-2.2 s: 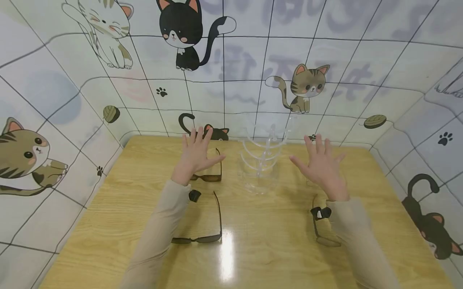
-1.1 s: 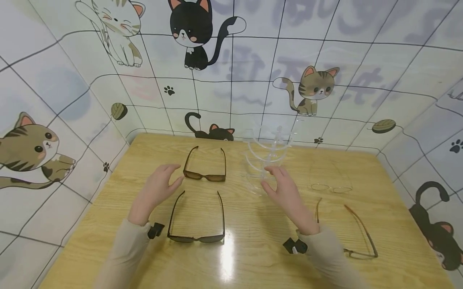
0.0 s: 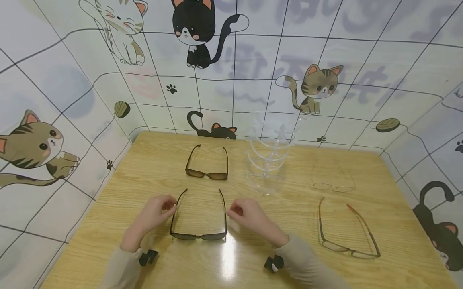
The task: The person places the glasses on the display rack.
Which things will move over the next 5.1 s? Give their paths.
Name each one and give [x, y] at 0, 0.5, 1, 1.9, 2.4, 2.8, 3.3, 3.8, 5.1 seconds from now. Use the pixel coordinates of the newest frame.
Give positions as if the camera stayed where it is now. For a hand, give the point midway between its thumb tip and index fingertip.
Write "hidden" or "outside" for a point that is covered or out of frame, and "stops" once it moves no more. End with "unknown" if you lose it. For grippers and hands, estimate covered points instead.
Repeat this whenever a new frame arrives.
black sunglasses: [198, 236] [198, 236] [199, 236] [218, 225] [235, 218] [248, 216] [260, 207] [265, 190] [268, 172]
left hand: [180, 207] [180, 212] [180, 216] [198, 204] [214, 197] [227, 194] [239, 186] [245, 172] [249, 157]
right hand: [231, 214] [228, 221] [229, 222] [248, 213] [264, 208] [277, 205] [289, 197] [293, 180] [293, 164]

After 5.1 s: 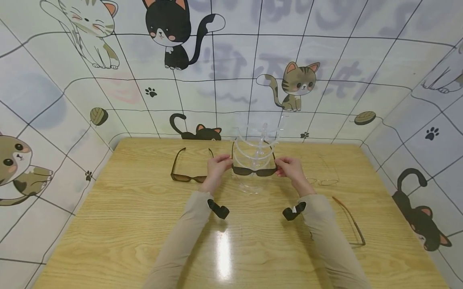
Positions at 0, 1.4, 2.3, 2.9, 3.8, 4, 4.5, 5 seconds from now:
left hand: [234, 157] [222, 163] [194, 176] [173, 179] [171, 169] [171, 166] [174, 166] [170, 167]
right hand: [279, 161] [278, 173] [251, 181] [233, 182] [216, 176] [216, 174] stops

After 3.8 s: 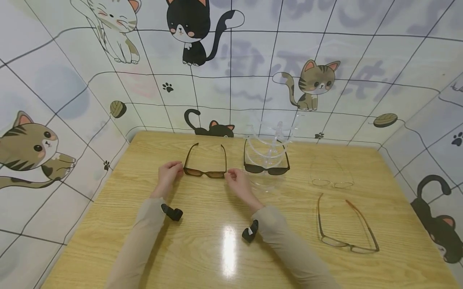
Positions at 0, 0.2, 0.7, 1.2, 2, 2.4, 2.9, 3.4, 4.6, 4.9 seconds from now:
brown sunglasses: [204, 173] [204, 173] [204, 173] [201, 174] [199, 182] [205, 187] [223, 192] [240, 193] [266, 182] [270, 170]
left hand: [184, 163] [184, 161] [187, 161] [184, 162] [180, 170] [183, 174] [201, 175] [218, 175] [243, 164] [247, 155]
right hand: [229, 173] [229, 171] [228, 168] [226, 169] [228, 174] [235, 178] [255, 185] [273, 189] [298, 176] [300, 166]

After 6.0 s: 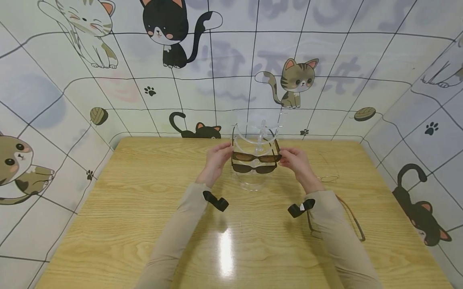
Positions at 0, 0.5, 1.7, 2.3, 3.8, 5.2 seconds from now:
left hand: [236, 145] [236, 145] [232, 157] [247, 174] [301, 208] [311, 217]
right hand: [284, 151] [283, 152] [291, 161] [305, 175] [360, 210] [358, 228]

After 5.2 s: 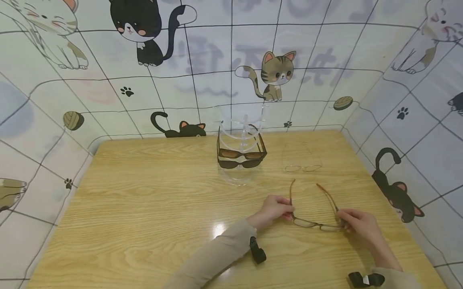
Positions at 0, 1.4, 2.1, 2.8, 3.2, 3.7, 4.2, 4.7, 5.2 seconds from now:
gray glasses with orange temples: [318, 225] [298, 209] [279, 197] [262, 185] [252, 175] [245, 157] [241, 143] stops
left hand: [297, 208] [273, 190] [255, 183] [236, 173] [227, 164] [222, 147] [219, 133] stops
right hand: [341, 213] [325, 192] [307, 175] [290, 162] [280, 152] [272, 138] [267, 127] stops

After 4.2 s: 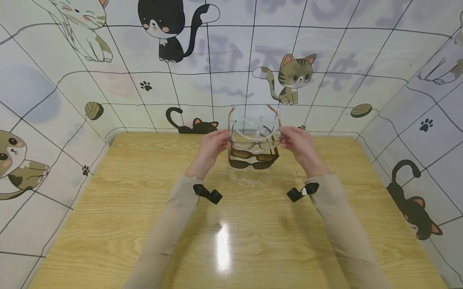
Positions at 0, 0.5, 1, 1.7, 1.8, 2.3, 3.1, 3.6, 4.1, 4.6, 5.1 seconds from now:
left hand: [234, 133] [235, 129] [235, 130] [234, 131] [234, 132] [235, 149] [248, 168] [257, 176] [274, 181] [288, 178] [295, 174]
right hand: [282, 129] [282, 129] [282, 130] [283, 131] [284, 133] [289, 143] [297, 159] [307, 167] [317, 173] [326, 177] [339, 176]

